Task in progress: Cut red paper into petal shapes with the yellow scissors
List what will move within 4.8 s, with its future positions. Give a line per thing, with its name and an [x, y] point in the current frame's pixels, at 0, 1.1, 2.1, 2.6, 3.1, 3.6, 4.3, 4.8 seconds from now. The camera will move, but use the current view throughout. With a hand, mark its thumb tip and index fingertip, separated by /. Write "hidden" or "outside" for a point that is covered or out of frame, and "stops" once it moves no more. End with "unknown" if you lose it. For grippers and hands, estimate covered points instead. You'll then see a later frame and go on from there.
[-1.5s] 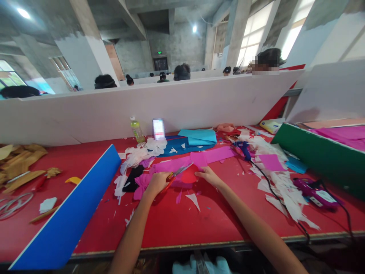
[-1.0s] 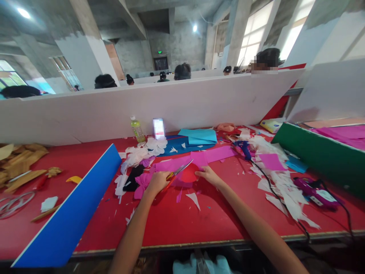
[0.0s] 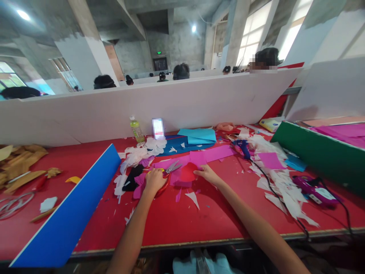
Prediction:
yellow-handled scissors: [167, 171] [167, 172] [167, 172] [167, 173] [166, 172] [171, 176] [174, 178] [174, 176]
left hand: [167, 174]/[163, 172] [168, 175]/[163, 172] [167, 176]/[163, 172] [168, 176]/[163, 172] [164, 177]/[162, 172] [165, 179]/[170, 173] [169, 179]/[173, 177] [170, 180]/[174, 176]
right hand: [194, 171]/[195, 175] [191, 175]/[192, 178] [192, 173]/[196, 179] [194, 173]/[197, 179] stops

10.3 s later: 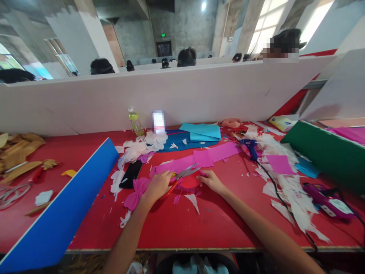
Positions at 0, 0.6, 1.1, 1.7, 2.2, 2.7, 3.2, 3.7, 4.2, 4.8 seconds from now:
yellow-handled scissors: [176, 177] [172, 171] [170, 171] [165, 171] stops
red paper petal: [191, 180] [191, 178] [191, 180] [186, 178] [185, 178] stops
left hand: [172, 181]/[176, 175] [172, 175]/[168, 171] [170, 173]/[171, 170] [183, 174]/[178, 180] [181, 174]/[176, 181] stops
right hand: [197, 177]/[200, 182] [196, 177]/[199, 181] [197, 179]/[200, 183] [190, 176]/[190, 179] [188, 176]/[189, 179] [189, 175]/[190, 178] stops

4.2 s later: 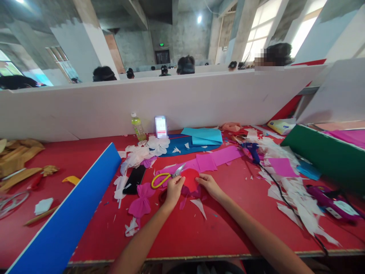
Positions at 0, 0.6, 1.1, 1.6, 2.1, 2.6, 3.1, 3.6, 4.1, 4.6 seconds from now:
yellow-handled scissors: [171, 176] [171, 176] [171, 176] [174, 176] [173, 178] [172, 177] [170, 173] [174, 171] [179, 175] [180, 175]
red paper petal: [190, 180] [190, 180] [190, 181] [191, 179] [192, 178] [192, 178] [195, 174] [198, 169] [198, 172] [198, 173]
left hand: [185, 177]/[181, 185] [185, 178]/[181, 186] [181, 175]/[183, 175] [173, 175]/[173, 174] [174, 184]/[169, 177] [173, 182]/[168, 174] [168, 180]/[164, 171] [172, 179]/[174, 166] [175, 184]/[178, 174] [176, 184]/[178, 176]
right hand: [195, 179]/[195, 182] [196, 178]/[196, 183] [195, 179]/[196, 184] [197, 177]/[198, 182] [198, 176]/[198, 181] [198, 175]/[199, 181] [199, 173]/[201, 178] [204, 170]/[205, 176] stops

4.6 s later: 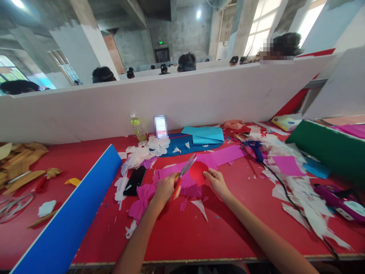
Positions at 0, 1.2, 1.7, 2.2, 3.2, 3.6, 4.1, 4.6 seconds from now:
red paper petal: [198, 173] [196, 177] [196, 177] [196, 176] [194, 180] stops
left hand: [176, 185]/[179, 177] [173, 181]/[176, 173] [175, 181]/[176, 178] [174, 180]/[172, 179] [172, 181]/[175, 175] [173, 181]/[175, 178] [172, 181]/[169, 183] [168, 181]/[174, 172]

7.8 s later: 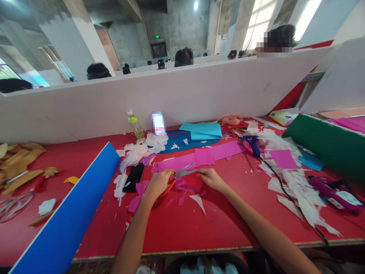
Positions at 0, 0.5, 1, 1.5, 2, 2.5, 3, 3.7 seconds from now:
left hand: [171, 179]/[174, 172] [171, 179]/[175, 175] [173, 180]/[174, 179] [172, 176]/[168, 175] [172, 177]/[167, 176] [185, 179]/[187, 176] [183, 174]/[182, 182] [183, 173]/[183, 177]
right hand: [198, 175]/[204, 180] [199, 176]/[199, 181] [200, 176]/[200, 180] [200, 174]/[207, 178] [199, 175]/[207, 178] [197, 179]/[203, 184] [194, 177]/[191, 178] [195, 175]/[195, 179]

